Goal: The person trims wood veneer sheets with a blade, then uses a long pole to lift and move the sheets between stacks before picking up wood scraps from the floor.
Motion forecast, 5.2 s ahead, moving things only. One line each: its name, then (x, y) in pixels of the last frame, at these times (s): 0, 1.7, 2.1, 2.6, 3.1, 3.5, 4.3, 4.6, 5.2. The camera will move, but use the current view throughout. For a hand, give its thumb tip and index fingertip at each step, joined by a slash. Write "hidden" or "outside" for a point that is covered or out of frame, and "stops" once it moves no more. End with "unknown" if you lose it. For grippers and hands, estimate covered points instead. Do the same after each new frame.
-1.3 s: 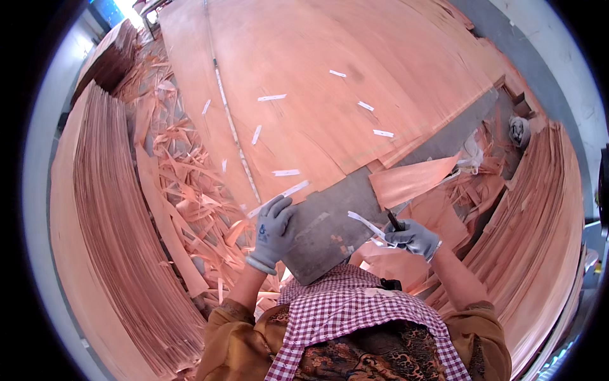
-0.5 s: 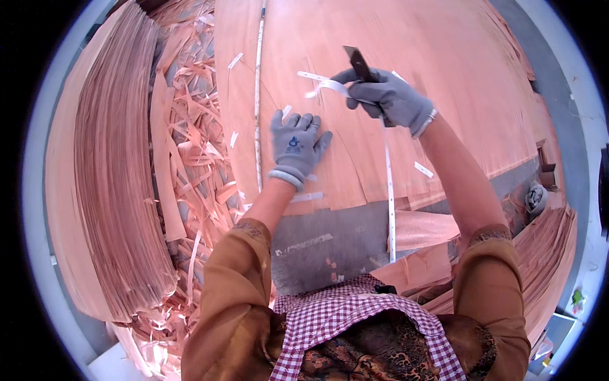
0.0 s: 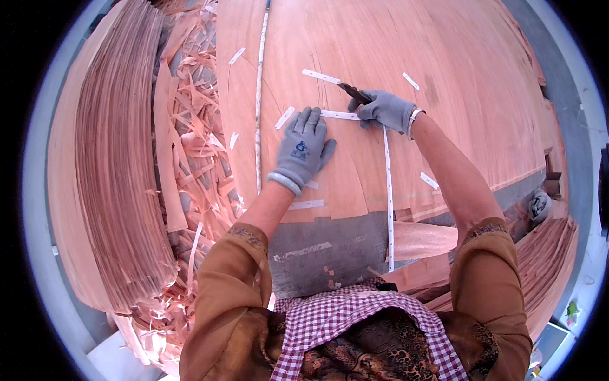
black-handled trimming knife: (355, 93) (374, 177) (371, 166) (365, 156) (328, 135) (337, 154) (375, 263) (362, 262) (145, 63)
long white tape strip: (388, 171) (403, 233) (394, 235) (389, 226) (375, 219) (376, 233) (394, 261) (382, 266) (137, 67)
left hand: (330, 140)/(322, 120) (366, 218)/(370, 192) (367, 217)/(369, 194) (358, 184)/(356, 159) (324, 186)/(321, 160) (328, 176)/(323, 153) (185, 231)/(186, 222) (166, 234)/(167, 228) (144, 200)/(147, 203)
right hand: (359, 115)/(355, 115) (379, 193)/(385, 185) (367, 190)/(365, 188) (363, 173)/(367, 173) (328, 157)/(332, 153) (336, 171)/(339, 173) (359, 264)/(362, 264) (342, 263)/(354, 262) (135, 75)/(141, 71)

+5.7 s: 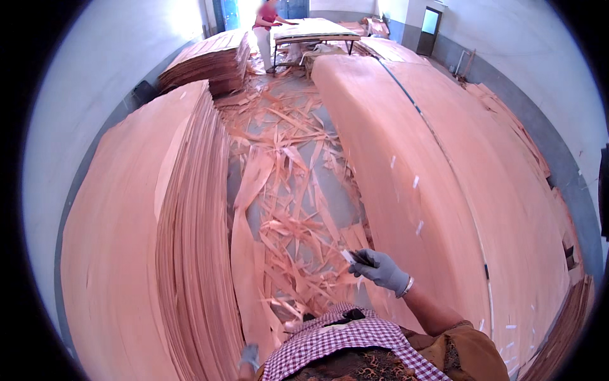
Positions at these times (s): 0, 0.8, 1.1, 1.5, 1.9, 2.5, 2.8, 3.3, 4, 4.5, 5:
black-handled trimming knife: (362, 258) (309, 114) (303, 89) (297, 75) (299, 58) (297, 54) (311, 48) (328, 44) (360, 52) (372, 58) (349, 53)
long white tape strip: (348, 257) (302, 115) (296, 91) (292, 77) (294, 59) (294, 54) (308, 48) (325, 41) (350, 45) (367, 49) (364, 53)
long blue pole: (447, 157) (447, 157) (447, 157) (447, 157) (447, 157) (447, 157) (447, 157) (447, 157) (447, 157) (383, 56) (366, 56)
left hand: (254, 335)/(254, 336) (224, 55)/(227, 52) (243, 63)/(246, 62) (246, 40)/(249, 40) (259, 44)/(261, 45) (274, 31)/(276, 32) (293, 35)/(293, 36) (324, 40)/(324, 41) (353, 46)/(354, 46) (365, 49)/(366, 50) (363, 52)/(362, 53)
right hand: (356, 266)/(352, 260) (306, 116)/(304, 118) (296, 92)/(297, 94) (292, 76)/(293, 78) (295, 59)/(295, 61) (294, 53)/(296, 56) (307, 47)/(309, 49) (323, 42)/(327, 44) (358, 51)/(359, 53) (371, 57)/(374, 59) (352, 53)/(353, 58)

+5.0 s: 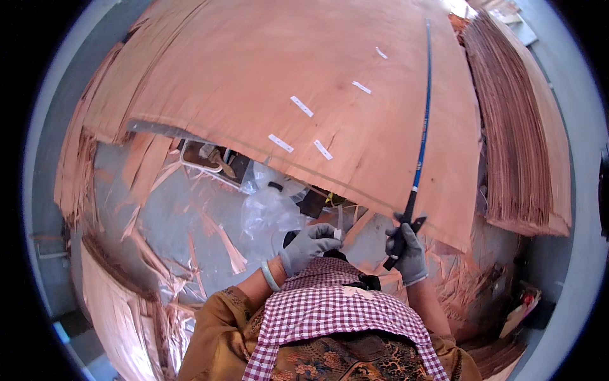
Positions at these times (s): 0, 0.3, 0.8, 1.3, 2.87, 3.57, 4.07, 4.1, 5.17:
black-handled trimming knife: (417, 226) (409, 210) (436, 203) (438, 202) (422, 228) (426, 221) (422, 252) (421, 252) (366, 278)
long white tape strip: (337, 234) (341, 220) hidden hidden hidden hidden hidden hidden hidden
long blue pole: (425, 124) (420, 118) (434, 107) (432, 105) (430, 122) (431, 116) (437, 125) (437, 124) (296, 129)
large veneer sheet with tape patches: (328, 76) (328, 76) (328, 76) (328, 76) (328, 76) (313, 43) (324, 34) (323, 33) (368, 56)
left hand: (337, 243)/(340, 241) (345, 226)/(347, 225) (357, 183)/(359, 181) (383, 205)/(384, 205) (252, 178)/(253, 172) (200, 126)/(201, 127) (200, 114)/(200, 121) (199, 114)/(199, 121) (293, 106)/(291, 100)
right hand: (403, 229)/(399, 214) (400, 212)/(389, 203) (428, 212)/(410, 199) (428, 211)/(410, 199) (413, 235)/(403, 226) (420, 221)/(414, 218) (414, 254)/(411, 249) (414, 254)/(411, 249) (352, 279)/(354, 283)

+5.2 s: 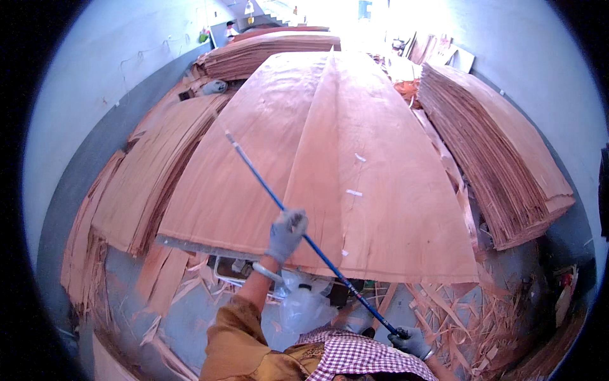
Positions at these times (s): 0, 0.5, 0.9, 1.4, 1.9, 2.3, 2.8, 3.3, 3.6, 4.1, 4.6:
black-handled trimming knife: (401, 333) (386, 337) (425, 332) (488, 293) (540, 271) (564, 238) (588, 208) (582, 194) (579, 187) (566, 188) (557, 196)
long blue pole: (306, 238) (263, 262) (409, 306) hidden hidden hidden (586, 225) (581, 209) (579, 202) (568, 202) (558, 211)
large veneer sheet with tape patches: (347, 162) (357, 166) (363, 157) (412, 196) (473, 196) (511, 163) (535, 135) (532, 140) (530, 149) (507, 158) (519, 148)
left hand: (308, 222)/(304, 217) (295, 205)/(294, 205) (294, 192)/(296, 188) (456, 229)/(448, 220) (534, 211)/(532, 211) (562, 192)/(558, 190) (583, 172)/(578, 166) (577, 166)/(573, 162) (561, 156)/(559, 153) (546, 186)/(542, 184) (535, 209)/(534, 203)
right hand: (390, 338)/(393, 341) (379, 347)/(376, 341) (414, 334)/(413, 334) (482, 296)/(484, 280) (539, 273)/(537, 261) (563, 239)/(559, 232) (586, 209)/(584, 205) (580, 195)/(580, 195) (577, 188)/(575, 187) (564, 189)/(563, 186) (556, 197)/(555, 193)

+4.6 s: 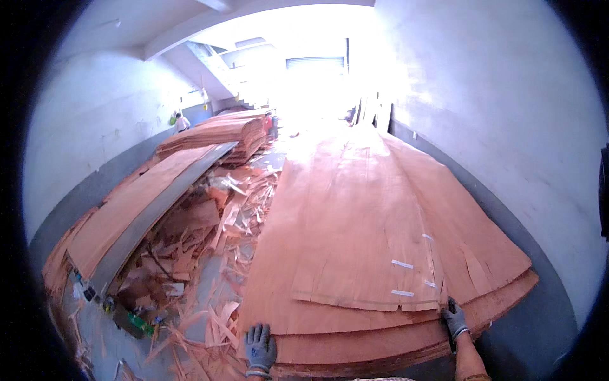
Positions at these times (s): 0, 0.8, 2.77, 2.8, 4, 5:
black-handled trimming knife: (451, 305) (462, 295) (474, 281) (473, 281) (482, 275) (480, 270)
long blue pole: (450, 338) (460, 325) (476, 309) (477, 310) (483, 305) (483, 304)
large veneer sheet with tape patches: (357, 219) (359, 230) (355, 242) (355, 248) (353, 230) (371, 247)
left hand: (272, 340)/(266, 328) (286, 334)/(281, 322) (259, 320)/(257, 324) (259, 322)/(257, 326) (258, 310)/(257, 307) (251, 313)/(249, 316)
right hand: (443, 309)/(449, 297) (453, 299)/(457, 288) (468, 289)/(469, 295) (467, 294)/(467, 299) (472, 277)/(475, 277) (473, 275)/(474, 278)

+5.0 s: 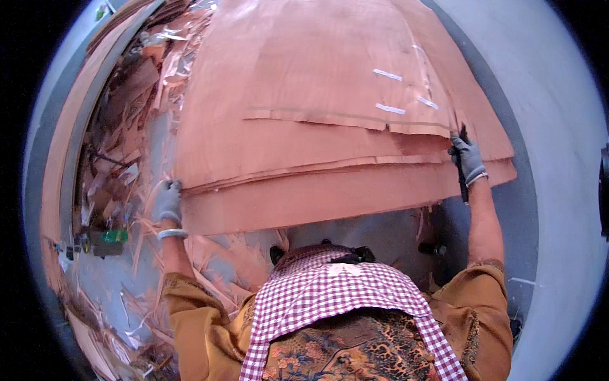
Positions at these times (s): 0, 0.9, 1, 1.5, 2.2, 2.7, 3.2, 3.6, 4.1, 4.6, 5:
black-handled trimming knife: (463, 134) (487, 124) (470, 140) (455, 151) (415, 166) (490, 168) (485, 252) (489, 244) (442, 267) (183, 180) (142, 167)
long blue pole: (462, 179) (492, 181) (470, 189) (452, 191) (407, 155) (478, 149) (479, 169) (477, 112) (432, 118) (171, 150) (136, 180)
large veneer sheet with tape patches: (319, 71) (320, 71) (313, 79) (315, 85) (315, 56) (326, 62) (332, 62) (329, 51) stops
left hand: (177, 181)/(176, 185) (168, 183)/(171, 187) (170, 181)/(172, 185) (165, 191)/(165, 192) (301, 189)/(295, 165) (298, 192)/(292, 166) (293, 195)/(288, 169) (298, 192)/(294, 168) (270, 245)/(273, 231) (162, 324)/(170, 315) (168, 368)/(170, 363)
right hand: (454, 136)/(454, 141) (481, 128)/(478, 135) (463, 143)/(462, 150) (444, 149)/(446, 154) (401, 173)/(406, 179) (477, 172)/(477, 177) (478, 255)/(480, 254) (480, 248)/(481, 246) (422, 274)/(421, 269) (174, 186)/(179, 187) (138, 182)/(140, 190)

